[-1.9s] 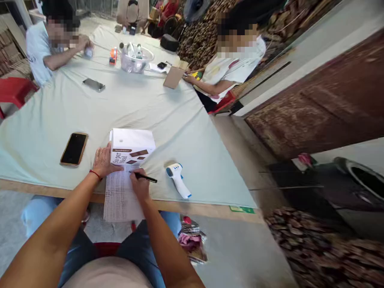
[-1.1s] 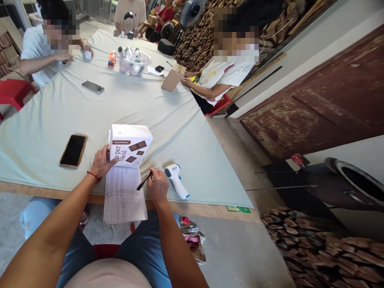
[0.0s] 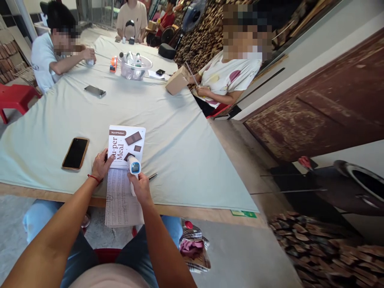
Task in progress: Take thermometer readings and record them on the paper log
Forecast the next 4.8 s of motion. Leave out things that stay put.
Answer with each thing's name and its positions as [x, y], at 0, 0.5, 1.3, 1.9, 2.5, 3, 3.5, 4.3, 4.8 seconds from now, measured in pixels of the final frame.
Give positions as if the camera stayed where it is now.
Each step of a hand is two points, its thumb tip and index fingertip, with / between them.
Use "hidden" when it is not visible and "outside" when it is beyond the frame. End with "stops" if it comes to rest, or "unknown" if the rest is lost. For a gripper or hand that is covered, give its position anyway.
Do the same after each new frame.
white and blue infrared thermometer: [134, 169] [135, 169] [178, 176] [178, 178] [178, 186] stops
black pen: [151, 177] [151, 177] [151, 177] [151, 177] [145, 184] [151, 183] [144, 182] stops
white Super Meal box: [126, 146] [126, 146] [125, 145] [125, 146] [128, 147] [133, 153] stops
left hand: [113, 156]/[112, 151] [113, 156]/[112, 152] [112, 154]/[112, 151] [119, 160]/[112, 152] [120, 166]/[111, 151] [121, 171]/[113, 151] [123, 176]/[112, 146] stops
right hand: [128, 173]/[129, 178] [127, 172]/[127, 176] [166, 178]/[164, 182] [174, 182]/[175, 183] [151, 181]/[145, 178] [139, 181]/[138, 180] [133, 179]/[133, 180] stops

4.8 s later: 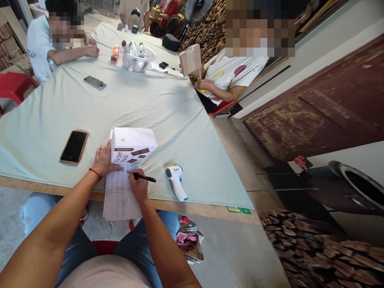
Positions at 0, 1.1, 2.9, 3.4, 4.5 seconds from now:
white and blue infrared thermometer: [176, 182] [176, 182] [176, 182] [172, 174] [133, 164]
white Super Meal box: [133, 148] [133, 148] [127, 141] stops
left hand: [123, 170]/[111, 140] [122, 170]/[111, 140] [113, 151]/[107, 140] stops
right hand: [132, 173]/[132, 174] [132, 173]/[133, 174] [151, 177]/[149, 168] [167, 177]/[169, 177] [126, 166]/[127, 171]

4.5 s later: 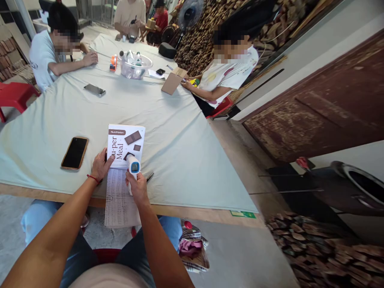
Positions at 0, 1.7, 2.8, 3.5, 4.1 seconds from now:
white and blue infrared thermometer: [133, 169] [179, 186] stops
black pen: [149, 177] [149, 177] [140, 185] stops
right hand: [126, 172]/[128, 176] [159, 179]/[156, 173] [132, 181]/[132, 181] stops

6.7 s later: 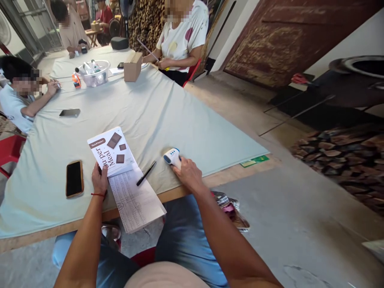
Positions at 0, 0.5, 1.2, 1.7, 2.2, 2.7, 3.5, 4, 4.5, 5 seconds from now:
white and blue infrared thermometer: [175, 159] [127, 167] [126, 167] [132, 166] [166, 160] [176, 159] [183, 168] stops
black pen: [146, 174] [146, 174] [146, 174] [146, 174] [146, 174] [146, 174] [144, 189] [139, 190] stops
white Super Meal box: [110, 152] [110, 151] [110, 151] [109, 151] [110, 151] [114, 152] [126, 155] stops
left hand: [105, 166]/[103, 162] [104, 165]/[104, 162] [104, 166]/[105, 164] [104, 166]/[104, 163] [104, 166]/[103, 164] [118, 171]/[106, 162] [128, 182]/[106, 160] stops
right hand: [172, 167]/[176, 161] [125, 175]/[128, 180] [124, 174]/[126, 179] [131, 174]/[131, 177] [160, 165]/[159, 164] [174, 167]/[179, 157] [141, 183]/[142, 183] [137, 186]/[137, 186] stops

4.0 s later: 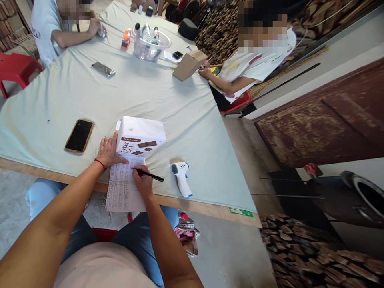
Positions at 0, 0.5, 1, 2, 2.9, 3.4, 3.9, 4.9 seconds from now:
white and blue infrared thermometer: [182, 178] [182, 178] [182, 178] [182, 178] [182, 178] [182, 178] [182, 178] [141, 147]
black pen: [149, 174] [148, 174] [148, 174] [150, 174] [151, 174] [156, 179] [168, 160] [168, 160]
white Super Meal box: [140, 138] [140, 138] [140, 138] [140, 138] [140, 138] [139, 137] [129, 129] [129, 126]
left hand: [126, 163]/[117, 132] [126, 163]/[117, 131] [126, 163]/[117, 131] [126, 162]/[117, 131] [127, 162]/[116, 131] [123, 155]/[117, 132] [114, 139]/[109, 130] [113, 136]/[110, 131]
right hand: [134, 170]/[134, 170] [134, 170]/[134, 171] [134, 170]/[134, 170] [135, 169]/[135, 169] [136, 169]/[136, 169] [144, 169]/[141, 168] [164, 168]/[166, 159] [134, 152]/[129, 153]

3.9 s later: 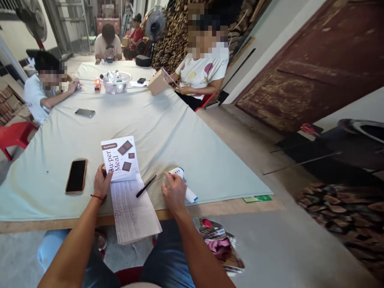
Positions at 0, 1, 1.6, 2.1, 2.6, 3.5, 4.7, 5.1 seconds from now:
white and blue infrared thermometer: [185, 186] [132, 173] [132, 174] [157, 172] [175, 173] [182, 186] stops
black pen: [146, 186] [146, 186] [146, 186] [146, 186] [146, 186] [141, 189] [136, 202] [137, 202]
white Super Meal box: [120, 158] [119, 156] [119, 156] [119, 156] [120, 157] [130, 167] stops
left hand: [111, 170]/[105, 164] [108, 169]/[106, 164] [109, 169]/[106, 164] [109, 168]/[107, 163] [117, 174]/[108, 164] [126, 186]/[115, 164] [129, 191]/[114, 163] [129, 191]/[113, 164]
right hand: [165, 183]/[165, 173] [129, 179]/[126, 180] [127, 179]/[125, 180] [150, 178]/[148, 182] [170, 180]/[175, 174] [156, 186]/[153, 187] [137, 195]/[138, 196] [137, 196]/[138, 196]

